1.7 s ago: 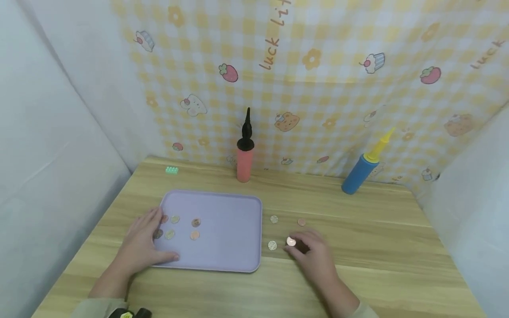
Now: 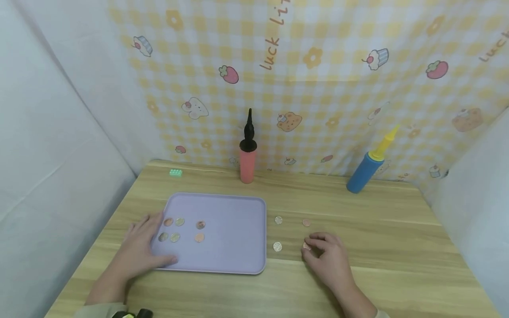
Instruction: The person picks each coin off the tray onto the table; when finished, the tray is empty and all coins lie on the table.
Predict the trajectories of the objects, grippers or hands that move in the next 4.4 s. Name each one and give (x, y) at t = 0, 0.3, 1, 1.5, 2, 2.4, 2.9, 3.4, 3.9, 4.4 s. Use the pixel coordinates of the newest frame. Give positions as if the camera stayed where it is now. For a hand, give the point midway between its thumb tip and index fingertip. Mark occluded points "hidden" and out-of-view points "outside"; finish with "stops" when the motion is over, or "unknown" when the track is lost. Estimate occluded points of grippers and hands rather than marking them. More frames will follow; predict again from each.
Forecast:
right hand: (303, 249) (303, 248) (283, 241) (235, 243) (207, 240) (195, 242) (193, 239) (188, 242) stops

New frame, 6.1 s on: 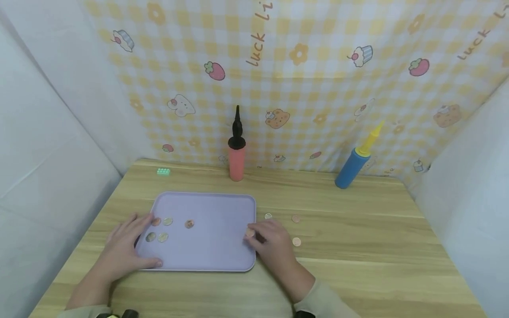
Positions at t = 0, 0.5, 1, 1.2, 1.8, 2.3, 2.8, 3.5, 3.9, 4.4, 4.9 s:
copper coin: (250, 232) (279, 227) (309, 221) (316, 220) (322, 219) hidden hidden hidden (320, 218) stops
right hand: (243, 235) (272, 230) (303, 225) (311, 223) (318, 220) (316, 221) (317, 220) (318, 217) (313, 215) (288, 216) (236, 229)

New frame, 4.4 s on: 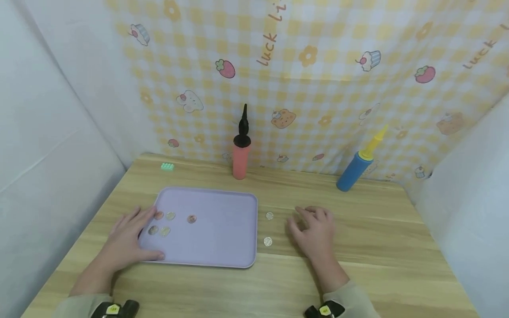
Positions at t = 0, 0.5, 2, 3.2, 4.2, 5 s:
dark copper coin: (191, 219) (191, 219) hidden (191, 225) (202, 231) (225, 239)
right hand: (290, 215) (238, 226) (185, 220) (182, 225) (193, 233) (217, 242)

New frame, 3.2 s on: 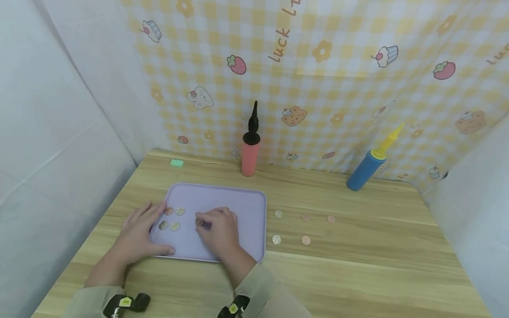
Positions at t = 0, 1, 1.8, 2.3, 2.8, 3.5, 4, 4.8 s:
dark copper coin: (200, 222) (211, 228) (235, 236) (270, 235) (304, 237) (328, 241) (330, 241) hidden
right hand: (191, 222) (202, 230) (226, 239) (263, 238) (298, 241) (323, 246) (325, 245) (329, 244)

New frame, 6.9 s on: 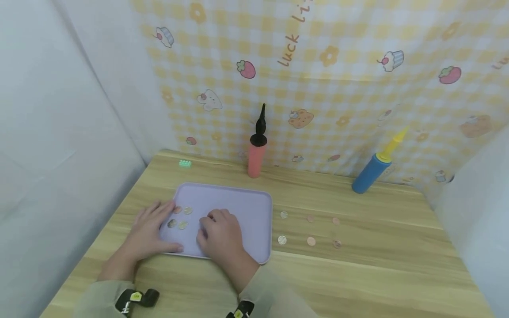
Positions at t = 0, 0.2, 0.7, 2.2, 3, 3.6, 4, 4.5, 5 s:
pale gold coin: (182, 225) (182, 225) hidden (187, 229) (189, 225) (207, 230) (232, 230) (283, 222) (333, 215)
right hand: (196, 227) (184, 223) (177, 228) (178, 232) (181, 225) (199, 233) (225, 232) (277, 224) (328, 216)

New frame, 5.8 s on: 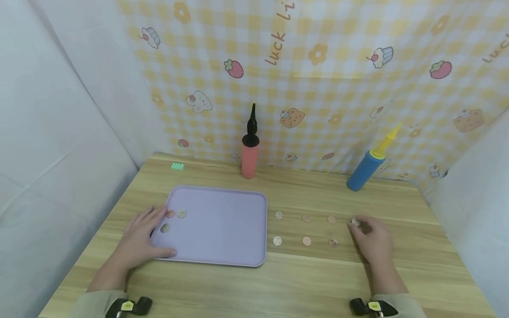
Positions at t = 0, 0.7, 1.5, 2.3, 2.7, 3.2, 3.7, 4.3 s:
right hand: (352, 222) (352, 223) (353, 218) (321, 212) (270, 218) (223, 229) (193, 232) (160, 231)

